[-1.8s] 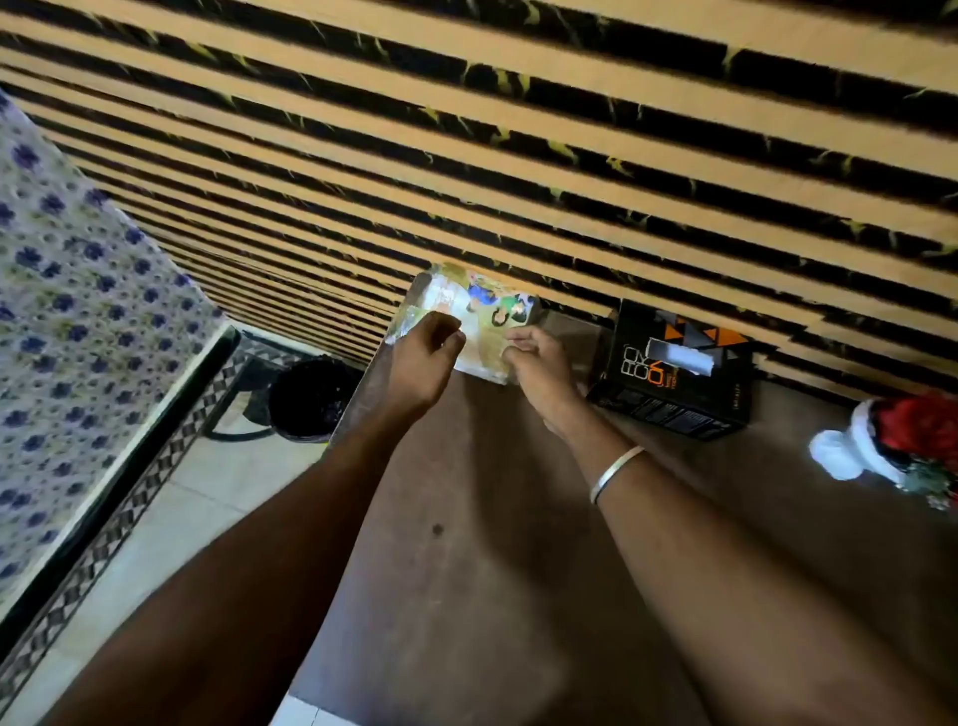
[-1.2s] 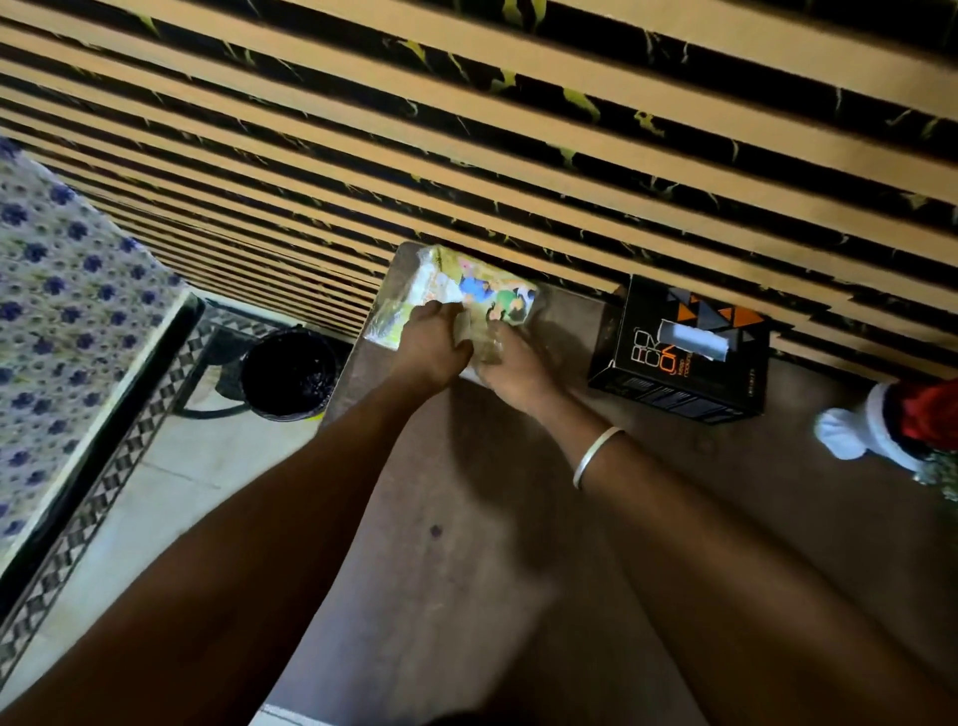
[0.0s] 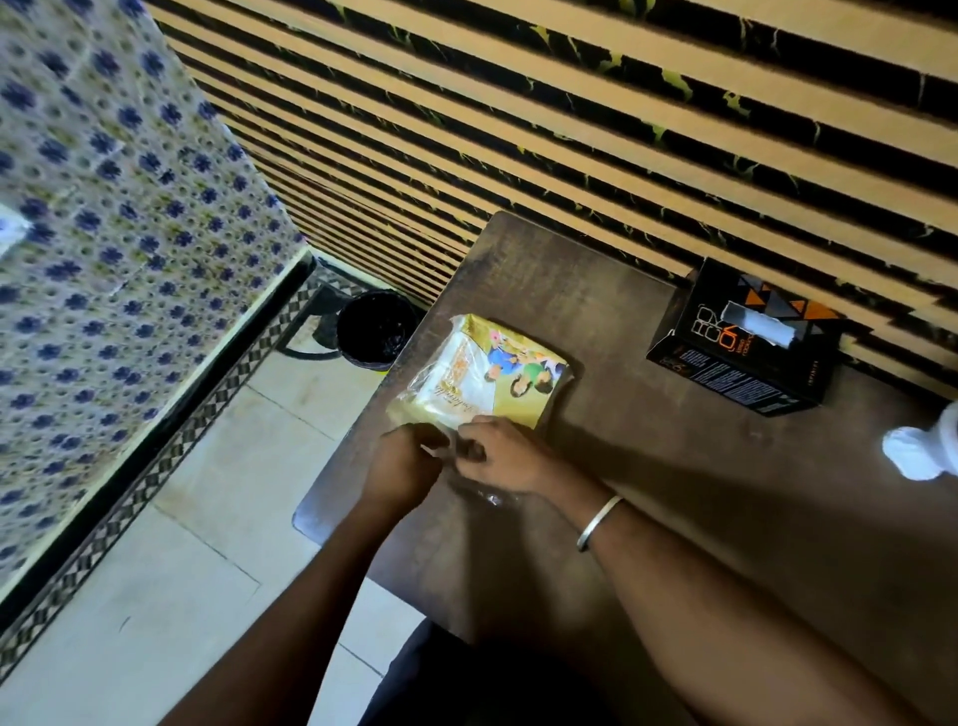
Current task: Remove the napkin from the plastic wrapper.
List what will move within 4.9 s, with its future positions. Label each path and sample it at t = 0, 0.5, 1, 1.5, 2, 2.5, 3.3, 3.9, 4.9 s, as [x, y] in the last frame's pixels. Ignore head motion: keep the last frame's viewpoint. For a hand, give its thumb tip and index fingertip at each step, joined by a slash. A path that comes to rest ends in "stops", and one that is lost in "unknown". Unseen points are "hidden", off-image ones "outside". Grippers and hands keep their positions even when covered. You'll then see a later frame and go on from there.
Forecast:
clear and yellow plastic wrapper: [482, 383] [478, 384] [470, 390] [475, 388] [483, 385] [487, 387] [487, 393] [494, 379] [556, 349]
stack of white napkins with orange border: [479, 379] [474, 380] [469, 388] [474, 387] [481, 382] [482, 388] [478, 394] [481, 386] [437, 366]
left hand: [434, 459]/[444, 443] [455, 456]/[458, 452] [454, 427]/[459, 424] [485, 402]/[480, 397] [488, 395]/[494, 382] [489, 403]/[487, 388] [480, 408]/[483, 393] [462, 388]/[471, 384] [426, 378]/[424, 355]
right hand: [461, 462]/[471, 453] [465, 443]/[471, 438] [512, 371]/[532, 331] [528, 358]/[533, 348] [542, 365]/[543, 357] [543, 370]/[546, 373] [547, 372]/[550, 369] [570, 365]/[572, 362] [619, 351]/[627, 354]

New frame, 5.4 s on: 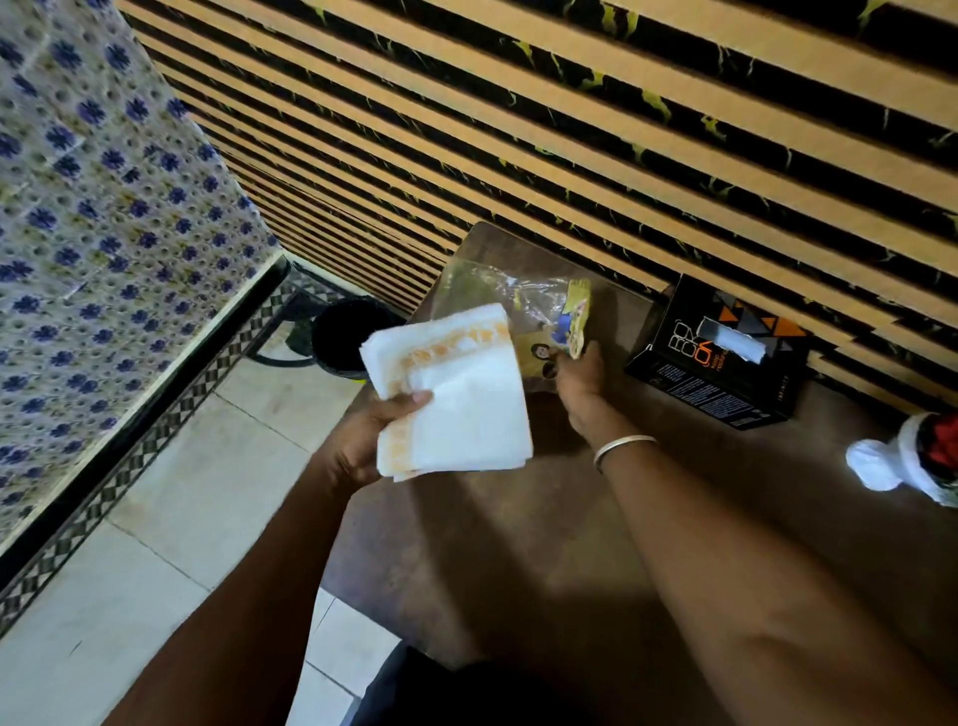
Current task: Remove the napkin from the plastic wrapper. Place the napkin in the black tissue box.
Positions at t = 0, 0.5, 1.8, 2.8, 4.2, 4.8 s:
clear and yellow plastic wrapper: [521, 311] [507, 336] stops
stack of white napkins with orange border: [451, 394] [491, 468] [486, 474] [479, 471] stops
black tissue box with orange triangles: [720, 352] [720, 352] [720, 352] [733, 359] [728, 526] [726, 528]
left hand: [429, 402]/[443, 384] [482, 457]/[481, 447] [442, 442]/[440, 455] [689, 352]/[659, 322] [642, 549]/[639, 489] [632, 537]/[640, 500]
right hand: [557, 353]/[575, 346] [557, 374]/[569, 378] [534, 497]/[524, 469] [755, 399]/[811, 412] [710, 589]/[840, 605] [650, 564]/[698, 433]

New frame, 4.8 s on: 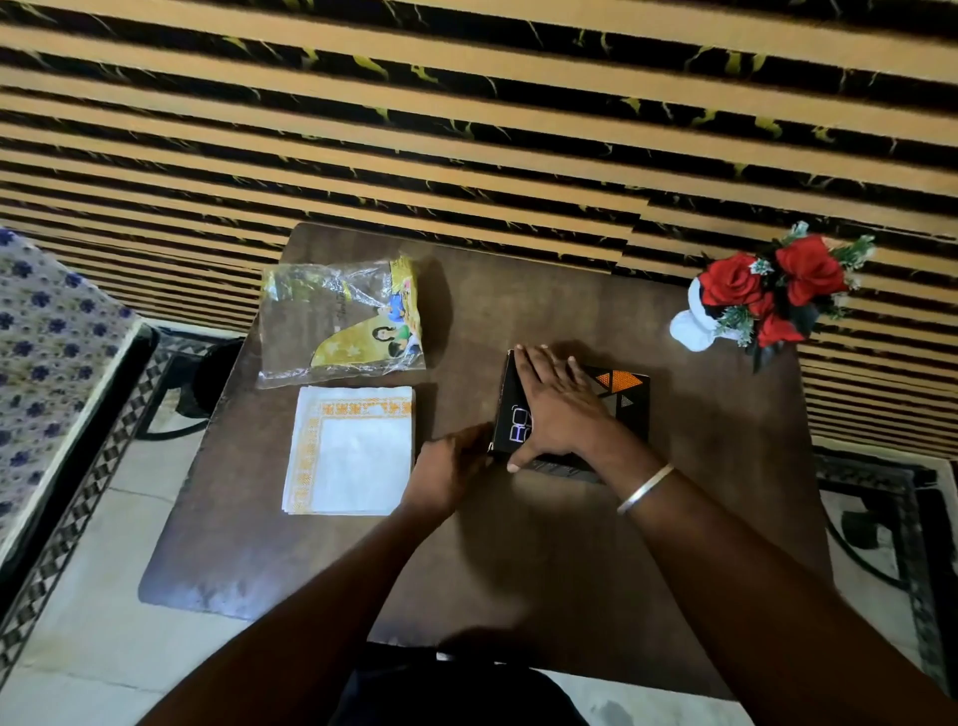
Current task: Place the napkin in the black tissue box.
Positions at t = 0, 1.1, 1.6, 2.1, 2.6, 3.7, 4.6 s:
stack of white napkins with orange border: [352, 451] [352, 451] [352, 451] [352, 451] [352, 451] [361, 451] [388, 444]
left hand: [490, 454]/[492, 421] [476, 448]/[487, 404] [505, 471]/[480, 457] [515, 463]/[465, 412] [481, 456]/[460, 413] [358, 461]/[348, 444] [372, 451]/[371, 424]
right hand: [507, 470]/[520, 345] [500, 424]/[504, 385] [496, 470]/[513, 350] [514, 474]/[515, 352] [517, 471]/[496, 388] [519, 474]/[499, 400] [523, 476]/[501, 401]

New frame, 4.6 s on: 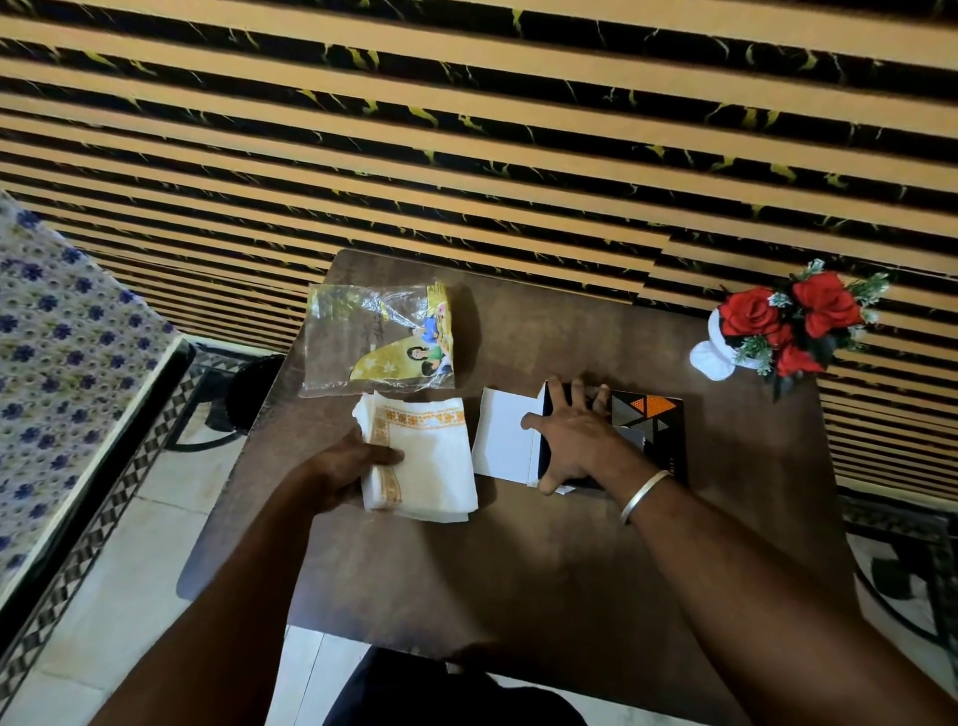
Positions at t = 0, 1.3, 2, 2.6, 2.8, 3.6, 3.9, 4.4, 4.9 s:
stack of white napkins with orange border: [418, 455] [467, 426] [491, 422] [485, 413] [489, 427] [497, 434] [510, 441] [521, 450] [515, 447]
black tissue box with orange triangles: [614, 439] [614, 436] [606, 434] [609, 432] [609, 432] [601, 432] [594, 433] stops
left hand: [404, 459]/[402, 435] [429, 430]/[437, 419] [461, 402]/[470, 389] [450, 431]/[462, 423] [455, 431]/[464, 422] [485, 416]/[496, 416] [512, 444]/[521, 432] [519, 434]/[535, 430] [521, 419]/[509, 441]
right hand: [546, 490]/[525, 418] [544, 487]/[531, 381] [532, 484]/[522, 374] [536, 483]/[525, 370] [535, 485]/[525, 368] [529, 492]/[515, 372] stops

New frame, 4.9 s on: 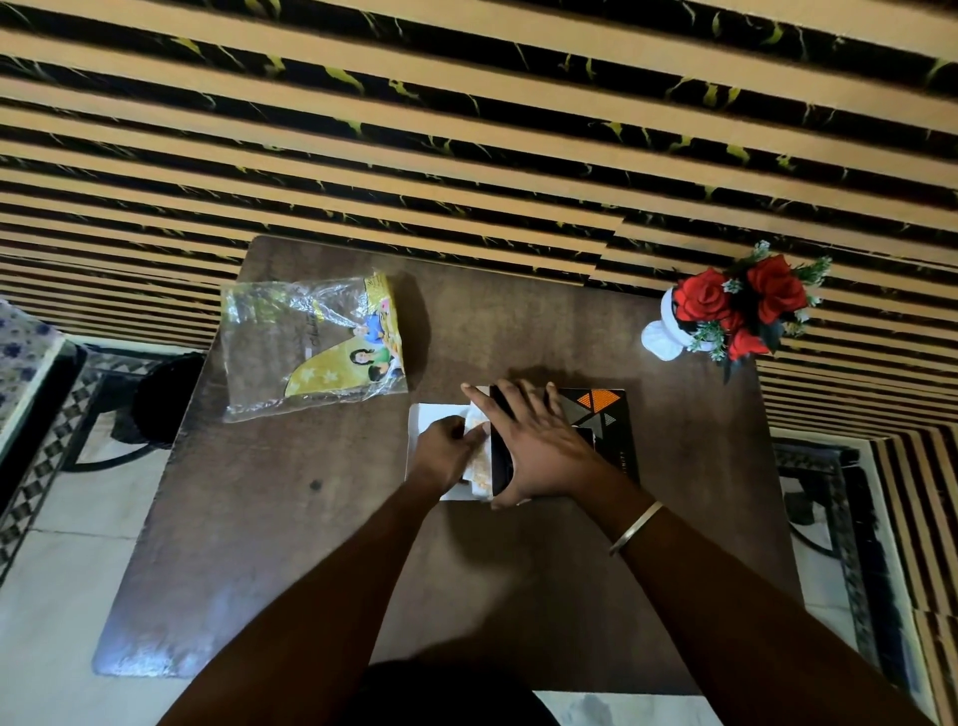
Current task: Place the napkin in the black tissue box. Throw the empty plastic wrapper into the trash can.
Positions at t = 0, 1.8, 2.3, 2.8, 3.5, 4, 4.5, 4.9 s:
left hand: [483, 424]/[473, 450] [506, 488]/[513, 436] unknown
right hand: [492, 506]/[468, 381] [488, 508]/[469, 384] [493, 515]/[472, 388] [476, 511]/[466, 383] [476, 502]/[475, 379] [481, 489]/[479, 408] [587, 398]/[631, 377] [621, 421]/[632, 418]

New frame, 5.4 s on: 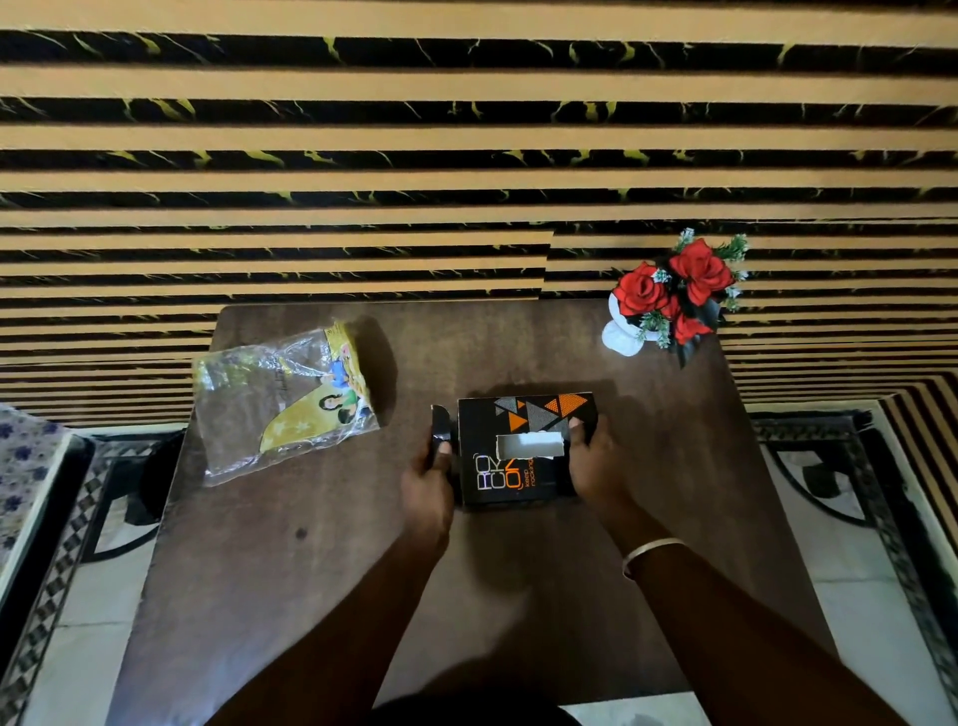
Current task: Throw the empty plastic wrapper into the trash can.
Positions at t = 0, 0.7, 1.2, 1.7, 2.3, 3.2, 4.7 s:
clear and yellow plastic wrapper: [284, 401] [284, 401] [284, 401] [284, 401] [284, 401] [287, 400] [29, 520]
black tissue box with orange triangles: [527, 451] [527, 448] [493, 368] [464, 316] stops
left hand: [446, 451]/[449, 438] [480, 440]/[463, 434] [439, 365]/[431, 346] [414, 313]/[409, 301] [409, 300]/[401, 291] [284, 417]/[218, 381] outside
right hand: [575, 410]/[587, 422] [574, 417]/[591, 417] [545, 350]/[542, 342] [512, 300]/[514, 283] [507, 298]/[514, 279] [356, 408]/[332, 331] [66, 509]/[19, 491]

